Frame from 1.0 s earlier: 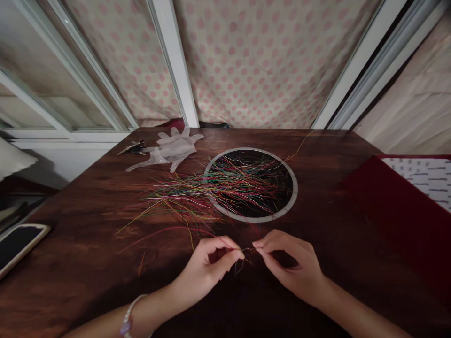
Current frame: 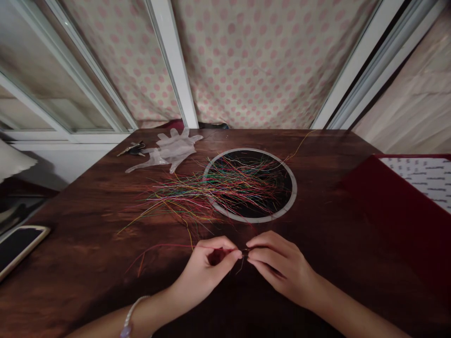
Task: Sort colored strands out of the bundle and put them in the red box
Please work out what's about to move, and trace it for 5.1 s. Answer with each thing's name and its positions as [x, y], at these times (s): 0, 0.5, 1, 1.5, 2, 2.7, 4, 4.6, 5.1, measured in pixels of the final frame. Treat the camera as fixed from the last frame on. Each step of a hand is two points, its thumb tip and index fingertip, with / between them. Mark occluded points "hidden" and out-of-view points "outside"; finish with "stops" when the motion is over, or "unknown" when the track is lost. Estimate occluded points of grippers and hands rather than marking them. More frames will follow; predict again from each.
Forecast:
red and yellow thin strands: [243, 252] [244, 251] [244, 258] [245, 262] [227, 278] [242, 218] [244, 247] [240, 230] [242, 224]
left hand: [240, 252]/[238, 264] [243, 256]/[240, 267] [244, 264]/[238, 278] [249, 265]/[236, 290] [241, 300]/[244, 311] [210, 213]/[210, 205] [228, 228]/[230, 232] [216, 220]/[211, 215] [212, 214]/[211, 211]
right hand: [256, 260]/[249, 260] [258, 253]/[256, 256] [252, 257]/[250, 261] [254, 262]/[251, 265] [250, 291]/[229, 281] [282, 222]/[278, 222] [262, 250]/[260, 261] [270, 233]/[263, 237] [278, 224]/[271, 229]

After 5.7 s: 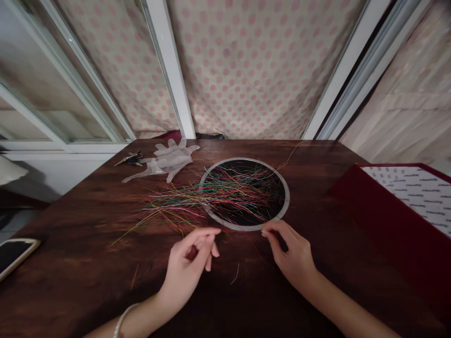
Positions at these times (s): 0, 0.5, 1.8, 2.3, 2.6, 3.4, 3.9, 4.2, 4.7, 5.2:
red and yellow thin strands: [240, 233] [238, 257] [234, 258] [238, 259] [235, 255] [235, 254] [237, 258] [237, 261] [239, 265] [237, 261]
left hand: [216, 236]/[221, 230] [229, 261]/[242, 260] [224, 260]/[231, 263] [231, 260]/[239, 264] [229, 256]/[234, 263] [227, 254]/[230, 264] [230, 259]/[236, 267] [229, 262]/[236, 266] [227, 262]/[237, 271] [228, 257]/[234, 273]
right hand: [270, 232]/[263, 235] [250, 263]/[241, 265] [251, 258]/[245, 262] [249, 257]/[244, 261] [248, 263]/[245, 253] [250, 260]/[241, 261] [253, 264]/[242, 269] [252, 263]/[242, 269] [246, 260]/[247, 265] [248, 262]/[245, 269]

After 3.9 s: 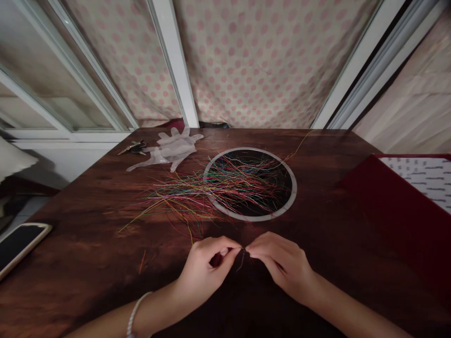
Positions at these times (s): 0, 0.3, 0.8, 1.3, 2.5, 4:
left hand: [235, 248]/[242, 256] [235, 251]/[242, 256] [232, 252]/[243, 260] [234, 246]/[240, 262] [243, 254]/[243, 264] [237, 247]/[241, 253]
right hand: [259, 254]/[248, 259] [259, 254]/[248, 259] [252, 250]/[253, 255] [253, 252]/[251, 259] [256, 255]/[249, 264] [254, 258]/[245, 247]

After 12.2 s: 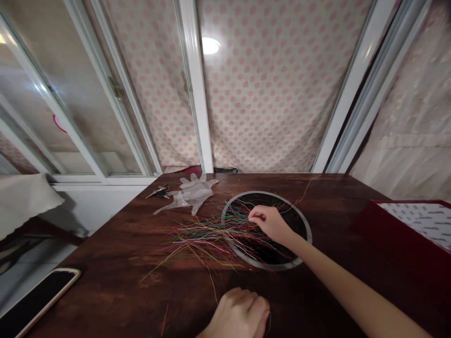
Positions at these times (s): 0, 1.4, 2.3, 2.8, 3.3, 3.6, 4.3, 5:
green and purple thin strands: [247, 218] [267, 282] [266, 282] [266, 285] [266, 287] [265, 287] [269, 299] [262, 286]
left hand: [266, 306]/[266, 316] [265, 279]/[273, 281] [266, 281]/[272, 295] [266, 281]/[270, 298] [266, 282]/[266, 297] [267, 283]/[265, 301] [274, 297]/[270, 317] [262, 279]/[262, 293]
right hand: [252, 218]/[250, 222] [274, 287]/[274, 288] [274, 282]/[276, 283] [274, 284]/[277, 287] [274, 285]/[272, 285] [279, 296]/[271, 279] [284, 281]/[286, 281] [284, 301]/[275, 289]

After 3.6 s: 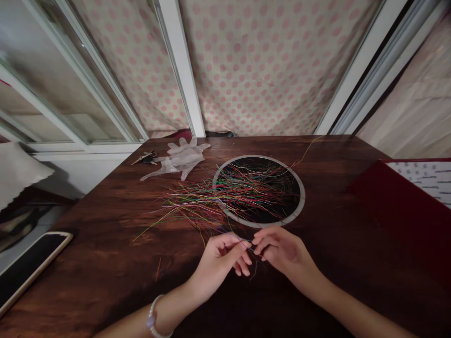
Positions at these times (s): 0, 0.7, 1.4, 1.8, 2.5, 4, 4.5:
green and purple thin strands: [249, 246] [253, 255] [247, 245] [249, 248] [271, 217] [248, 246] [256, 253]
left hand: [252, 242]/[249, 257] [258, 253]/[253, 269] [247, 239]/[247, 250] [248, 241]/[246, 253] [244, 242]/[249, 232] [249, 244]/[260, 255] [250, 247]/[255, 253]
right hand: [263, 254]/[256, 239] [270, 240]/[271, 240] [268, 256]/[259, 248] [257, 272]/[252, 260] [309, 201]/[311, 197] [270, 273]/[254, 268] [270, 257]/[261, 259]

